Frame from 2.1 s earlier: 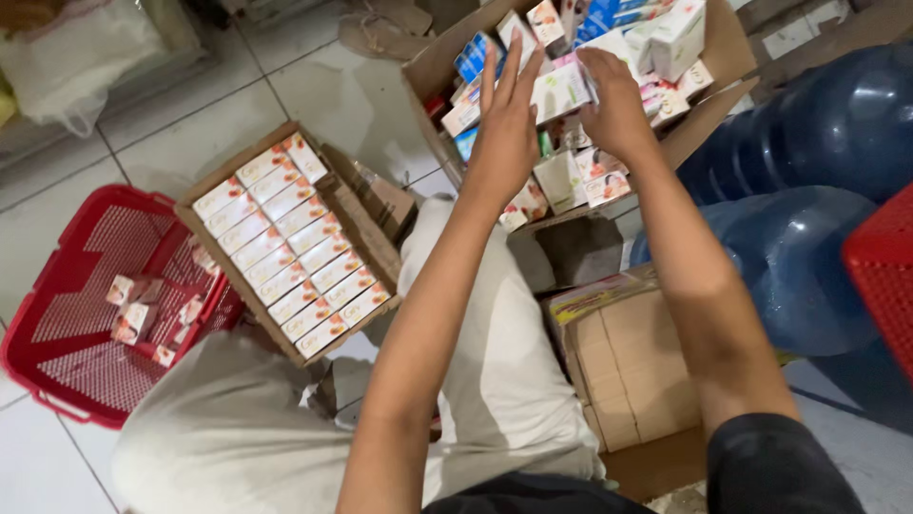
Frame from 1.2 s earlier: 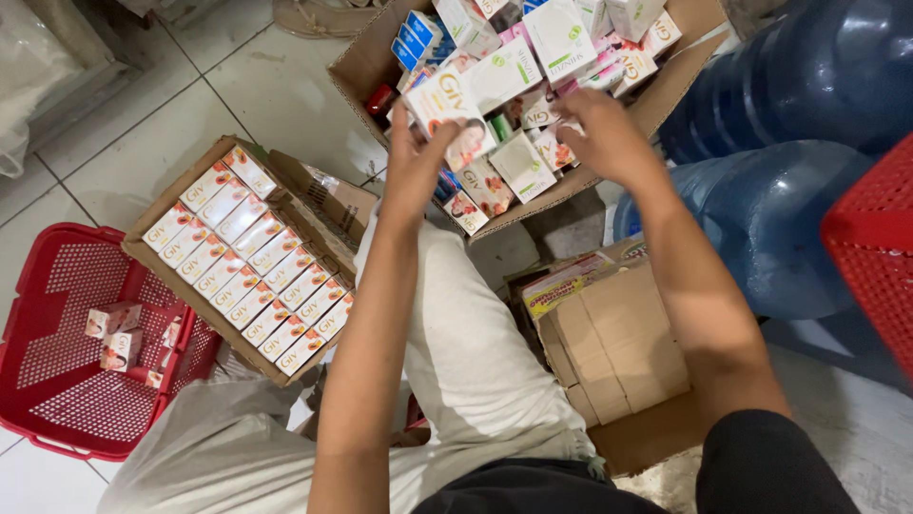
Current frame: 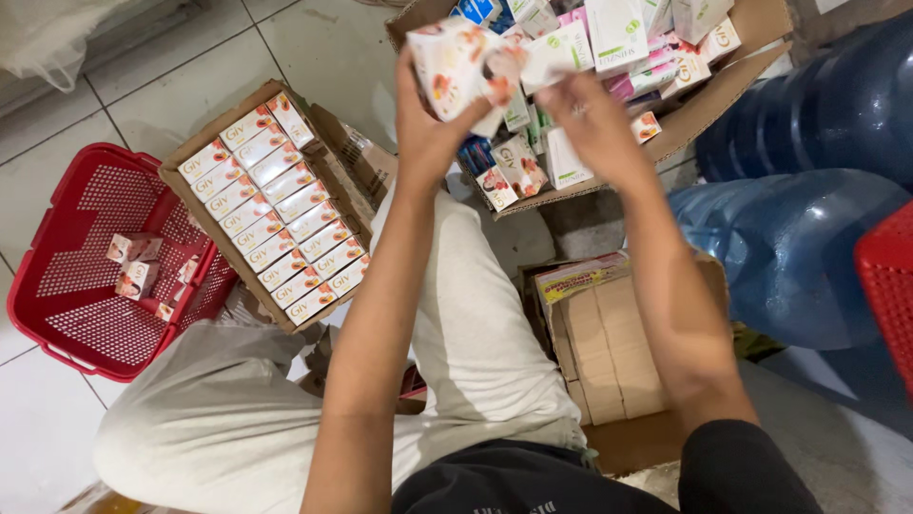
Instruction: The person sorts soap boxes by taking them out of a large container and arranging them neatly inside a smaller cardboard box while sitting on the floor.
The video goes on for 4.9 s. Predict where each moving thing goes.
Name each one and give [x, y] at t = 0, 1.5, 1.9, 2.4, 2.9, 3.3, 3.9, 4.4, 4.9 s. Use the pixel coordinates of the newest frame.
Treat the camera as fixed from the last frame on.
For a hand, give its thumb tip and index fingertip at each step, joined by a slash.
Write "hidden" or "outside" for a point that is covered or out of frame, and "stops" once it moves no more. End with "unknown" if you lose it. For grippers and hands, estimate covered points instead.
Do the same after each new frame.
white Giv soap box: [439, 74] [183, 242] [172, 247] [194, 258] [197, 253] stops
white Giv soap box: [471, 69] [189, 232] [176, 235] [197, 242] [205, 239] stops
white Giv soap box: hidden [255, 211] [244, 226] [219, 260] [304, 181] [312, 175] [325, 169] stops
left hand: [492, 107]/[426, 38] [210, 238]/[177, 229] [195, 239]/[173, 232] [207, 240]/[194, 253] [215, 239]/[202, 243] stops
right hand: [536, 107]/[545, 81] [271, 161]/[260, 196] [271, 200]/[264, 209] [257, 291]/[228, 224] [316, 196]/[327, 165] [328, 200]/[331, 163] [350, 196]/[333, 181] [339, 208]/[323, 174] [343, 196]/[323, 170]

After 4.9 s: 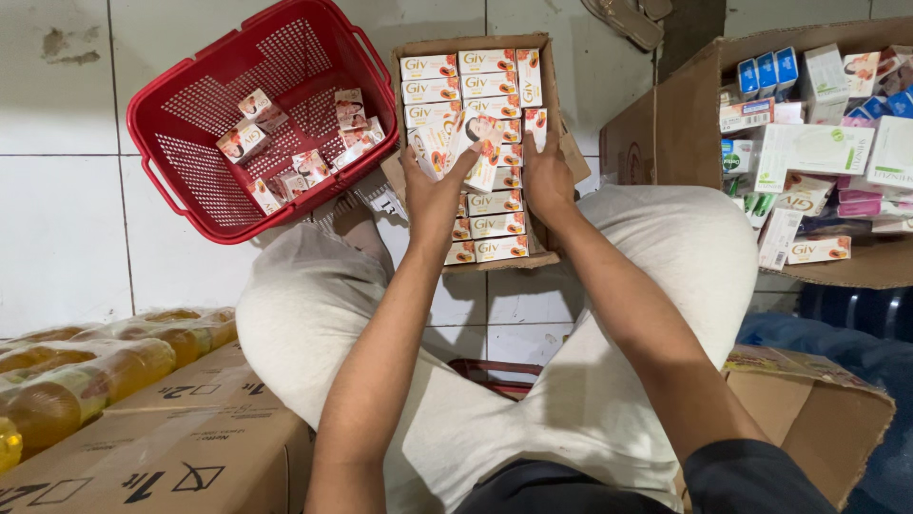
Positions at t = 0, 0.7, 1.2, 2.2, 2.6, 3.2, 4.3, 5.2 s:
white Giv soap box: [434, 147] [436, 149] [450, 135] [475, 140] [444, 134] [454, 143] [518, 161] [537, 196]
white Giv soap box: [479, 150] [486, 155] [496, 154] [529, 143] [545, 199] [528, 200] stops
left hand: [475, 148]/[430, 135] [482, 153]/[433, 135] [457, 144]/[438, 127] [479, 159]/[455, 134] [454, 141]/[423, 125] [463, 151]/[430, 129] [525, 190]/[508, 152] [503, 220]/[497, 181]
right hand: [531, 165]/[530, 132] [529, 164]/[522, 140] [513, 148]/[513, 105] [534, 137]/[547, 94] [538, 199]/[571, 170] [534, 183]/[534, 176] [549, 183]/[567, 147] [560, 210]/[561, 183]

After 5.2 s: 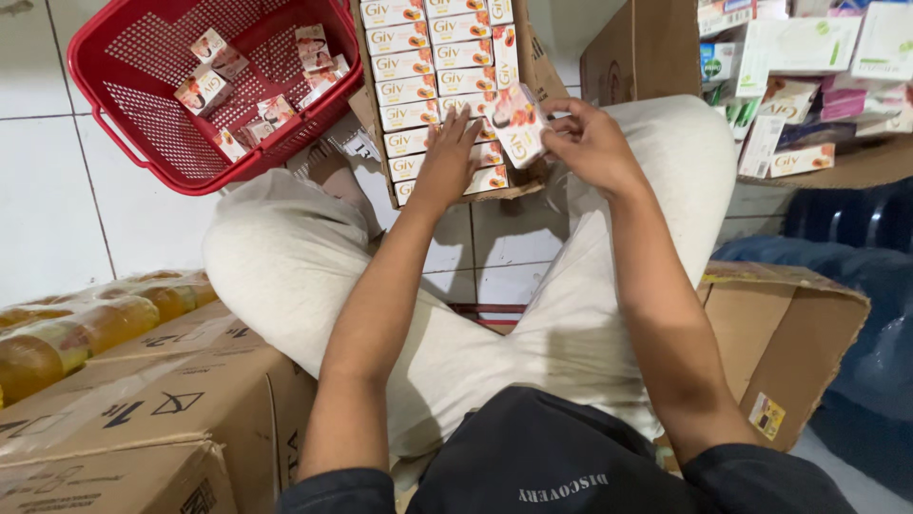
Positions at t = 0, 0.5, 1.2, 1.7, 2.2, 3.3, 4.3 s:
white Giv soap box: [519, 124] [520, 121] [521, 180] [518, 182] [518, 169] [426, 27] outside
left hand: [488, 160]/[479, 119] [513, 129]/[487, 90] [483, 206]/[484, 134] [482, 206]/[481, 133] [480, 205]/[478, 132] [442, 59]/[412, 24] [398, 129]/[391, 110]
right hand: [543, 136]/[543, 110] [545, 116]/[538, 102] [506, 181]/[529, 168] [517, 199]/[525, 173] [517, 179]/[524, 147] [464, 25]/outside [420, 10]/outside

